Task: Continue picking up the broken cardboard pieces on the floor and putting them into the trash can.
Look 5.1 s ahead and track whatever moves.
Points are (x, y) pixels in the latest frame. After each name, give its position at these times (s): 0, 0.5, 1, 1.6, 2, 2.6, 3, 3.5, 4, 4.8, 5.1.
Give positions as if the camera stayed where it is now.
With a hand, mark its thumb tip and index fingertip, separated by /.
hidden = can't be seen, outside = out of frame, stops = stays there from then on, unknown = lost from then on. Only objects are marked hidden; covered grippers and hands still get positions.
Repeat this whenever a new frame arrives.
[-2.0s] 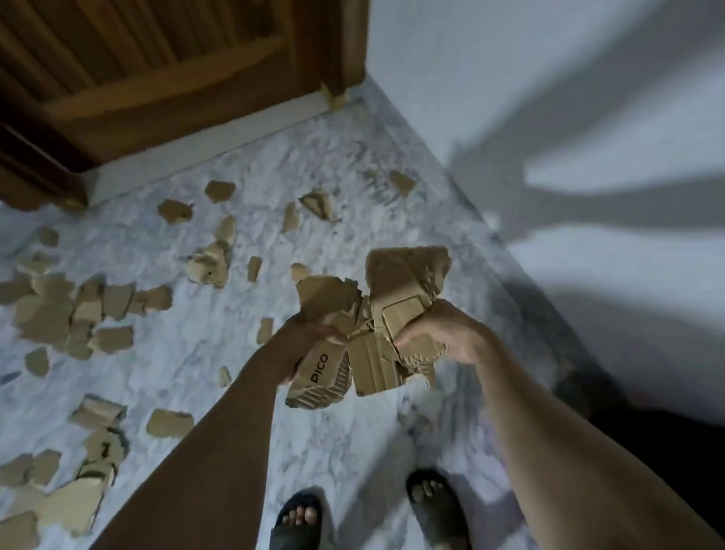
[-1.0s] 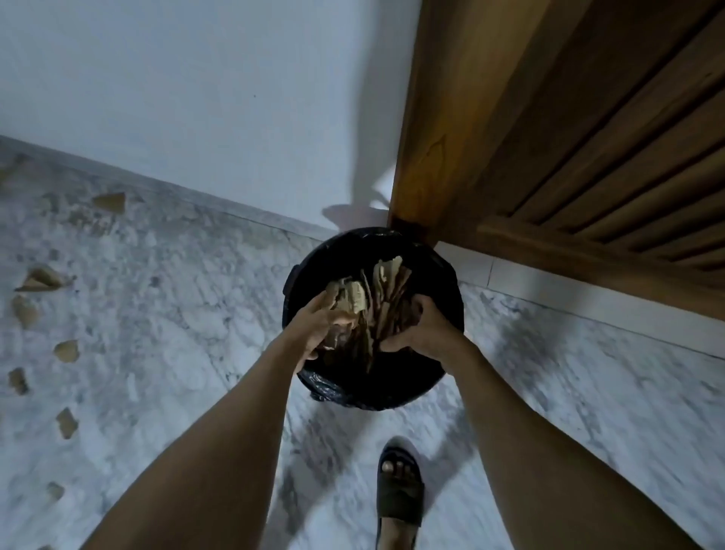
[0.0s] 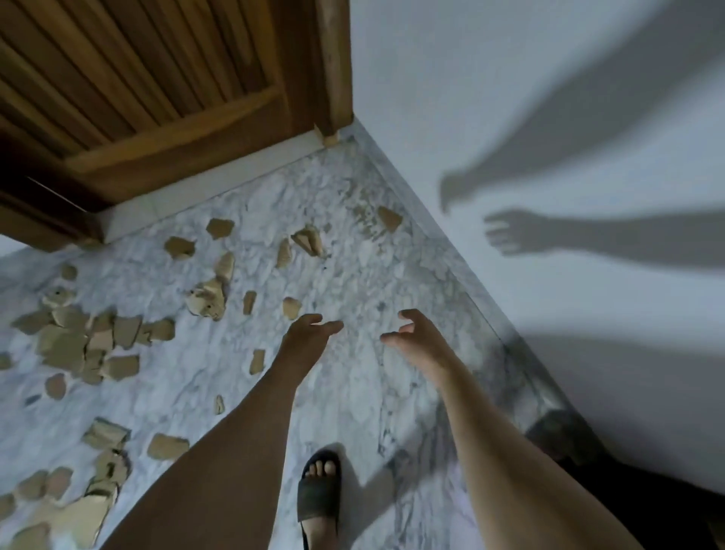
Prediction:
small brown cardboard scrap: (389, 218) (389, 218) (382, 213) (317, 223) (279, 258) (272, 289) (281, 303) (269, 297) (248, 363) (234, 350) (222, 348)
bunch of folded brown cardboard scraps: (307, 240) (307, 240) (309, 238) (274, 246) (255, 302) (253, 305) (252, 323) (254, 318) (219, 393) (204, 413) (194, 426)
left hand: (342, 318)/(325, 315) (312, 226)/(298, 239) (320, 232)/(293, 226) (279, 243)/(273, 247) (250, 299)/(250, 304) (250, 298)/(247, 303) (250, 319)/(241, 321) (257, 312)/(246, 312) (214, 384)/(216, 387) (191, 408)/(186, 419) (174, 427)/(169, 441)
right hand: (378, 331)/(397, 310) (366, 229)/(376, 219) (378, 209)/(386, 210) (318, 234)/(318, 229) (281, 261)/(273, 249) (279, 302)/(273, 285) (291, 317)/(282, 296) (271, 316)/(268, 298) (256, 360)/(238, 357) (247, 363)/(240, 354) (232, 363)/(227, 351)

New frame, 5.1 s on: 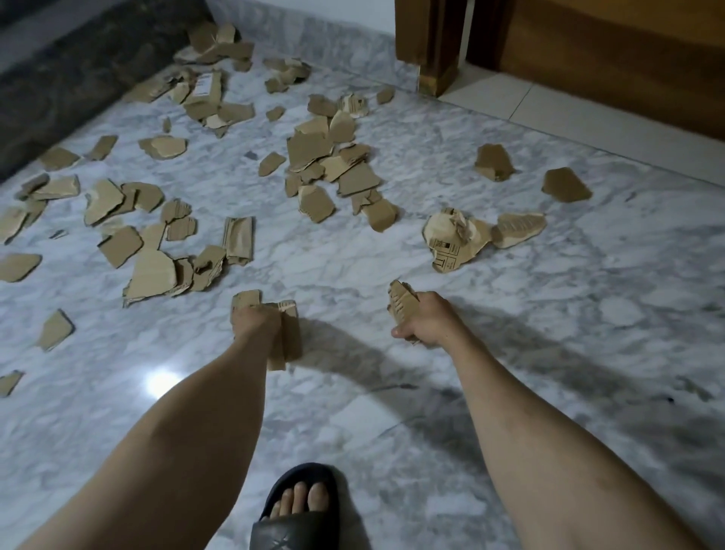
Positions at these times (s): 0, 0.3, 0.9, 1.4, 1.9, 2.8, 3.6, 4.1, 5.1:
bunch of folded brown cardboard scraps: (283, 332) (279, 323) (384, 231) (393, 235) (399, 240) (439, 236) (425, 201) (339, 216) (263, 250)
crumpled cardboard bunch with black print: (455, 238) (455, 238) (445, 238) (442, 239) (441, 234) (529, 207) (500, 148) (468, 175) (337, 214)
creased rectangular cardboard piece: (238, 239) (238, 239) (238, 239) (238, 239) (238, 239) (238, 239) (238, 239) (238, 239) (235, 223)
left hand: (270, 310)/(252, 315) (264, 307)/(250, 308) (375, 205)/(369, 204) (402, 235)/(377, 205) (415, 236)/(401, 222) (450, 238)/(443, 213) (423, 190)/(413, 179) (330, 197)/(310, 202) (272, 231)/(239, 236)
right hand: (392, 334)/(402, 314) (383, 323)/(392, 306) (445, 249)/(484, 218) (458, 235)/(469, 218) (448, 237)/(454, 220) (522, 217)/(535, 196) (487, 159)/(501, 152) (457, 184)/(472, 173) (326, 218)/(354, 183)

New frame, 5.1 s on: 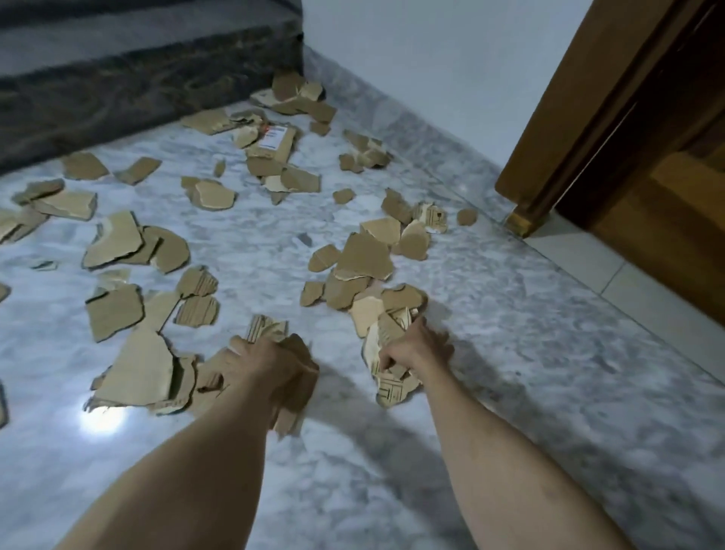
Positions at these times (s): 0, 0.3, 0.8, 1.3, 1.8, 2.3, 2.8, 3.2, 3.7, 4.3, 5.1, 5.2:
bunch of folded brown cardboard scraps: (291, 383) (291, 372) (255, 399) (263, 422) (308, 410) (259, 416) (114, 418) (161, 393) (155, 386) (243, 434) (225, 370) (230, 367)
crumpled cardboard bunch with black print: (393, 361) (392, 395) (456, 343) (371, 345) (381, 322) (367, 338) (233, 410) (235, 408) (227, 401) (318, 348) (317, 364) (313, 363)
left hand: (311, 363)/(266, 351) (301, 354)/(281, 346) (282, 380)/(272, 377) (281, 404)/(277, 395) (322, 406)/(307, 367) (267, 402)/(245, 384) (122, 403)/(110, 408) (157, 367)/(134, 369) (172, 380)/(169, 384) (233, 433)/(230, 425) (216, 347)/(199, 354) (221, 346)/(207, 349)
right hand: (380, 364)/(420, 322) (377, 414)/(390, 400) (451, 346)/(460, 339) (350, 357)/(403, 316) (367, 332)/(395, 282) (346, 355)/(368, 312) (216, 436)/(224, 351) (217, 423)/(234, 367) (210, 418)/(225, 375) (308, 359)/(312, 299) (308, 377)/(323, 338) (305, 377)/(316, 339)

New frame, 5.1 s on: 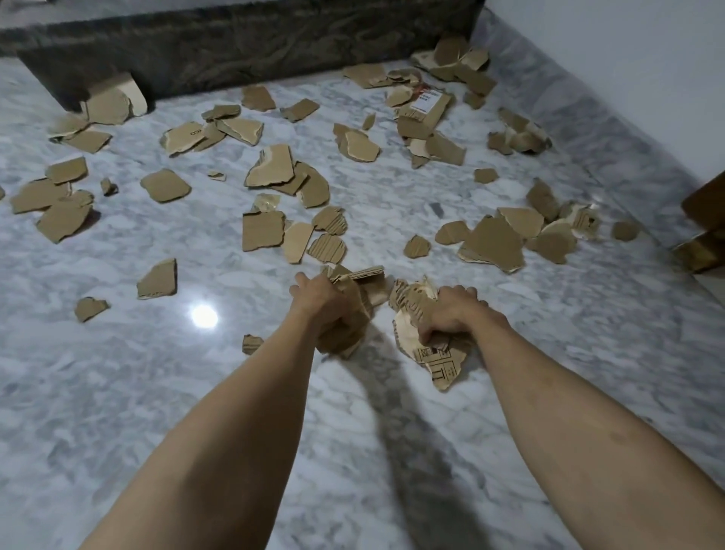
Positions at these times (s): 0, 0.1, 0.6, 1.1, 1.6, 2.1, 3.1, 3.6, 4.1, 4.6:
bunch of folded brown cardboard scraps: (346, 308) (350, 307) (371, 308) (432, 250) (452, 253) (466, 241) (460, 247) (467, 240) (468, 249) (510, 202)
crumpled cardboard bunch with black print: (427, 332) (425, 330) (433, 334) (491, 258) (508, 253) (564, 259) (520, 233) (517, 236) (516, 242) (594, 217)
left hand: (345, 285)/(326, 287) (350, 285)/(333, 285) (382, 303)/(371, 306) (439, 255)/(428, 245) (457, 241)/(433, 245) (478, 231)/(450, 231) (464, 245)/(451, 244) (473, 239)/(460, 199) (478, 245)/(458, 214) (525, 193)/(510, 189)
right hand: (419, 341)/(437, 310) (417, 340)/(432, 309) (421, 340)/(434, 307) (467, 253)/(507, 246) (508, 259)/(535, 234) (569, 263)/(564, 238) (515, 238)/(530, 199) (516, 241)/(530, 205) (511, 251)/(525, 213) (584, 216)/(601, 210)

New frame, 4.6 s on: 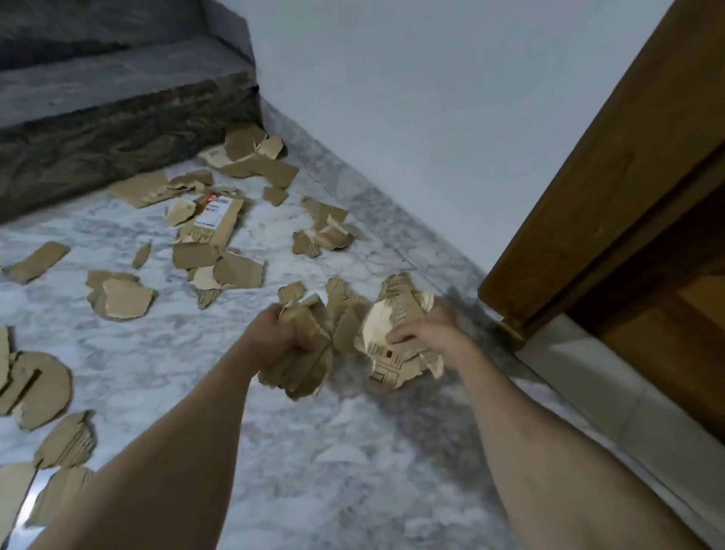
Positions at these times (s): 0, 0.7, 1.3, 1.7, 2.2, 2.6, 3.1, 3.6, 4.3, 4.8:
bunch of folded brown cardboard scraps: (300, 349) (353, 324) (342, 328) (307, 320) (315, 311) (322, 307) (316, 307) (288, 305) hidden hidden
crumpled cardboard bunch with black print: (400, 332) (410, 340) (430, 320) (444, 347) (432, 338) (376, 244) (339, 257) (351, 249) hidden hidden
left hand: (309, 340)/(302, 325) (363, 314)/(345, 310) (346, 325)/(328, 312) (317, 300)/(285, 296) (320, 306)/(310, 309) (328, 286)/(322, 295) (323, 304)/(320, 303) (293, 296)/(287, 291) unknown
right hand: (384, 344)/(409, 315) (402, 352)/(410, 301) (421, 330)/(434, 275) (429, 358)/(443, 306) (422, 350)/(428, 314) (360, 253)/(371, 236) (324, 256)/(339, 248) (338, 252)/(346, 249) unknown

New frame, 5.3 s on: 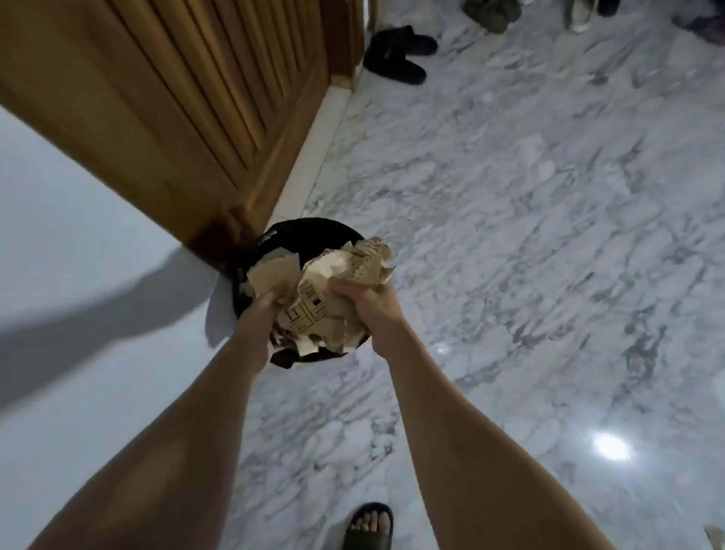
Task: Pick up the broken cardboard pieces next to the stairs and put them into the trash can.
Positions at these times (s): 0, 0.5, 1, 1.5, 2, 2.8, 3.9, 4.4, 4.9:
bunch of folded brown cardboard scraps: (275, 289) (313, 273) hidden hidden hidden hidden hidden hidden hidden
crumpled cardboard bunch with black print: (328, 297) (355, 281) hidden hidden hidden hidden hidden hidden hidden
left hand: (292, 288)/(298, 294) (360, 270)/(358, 272) outside outside outside outside outside outside outside
right hand: (329, 285)/(341, 278) (392, 269)/(408, 276) outside outside outside outside outside outside outside

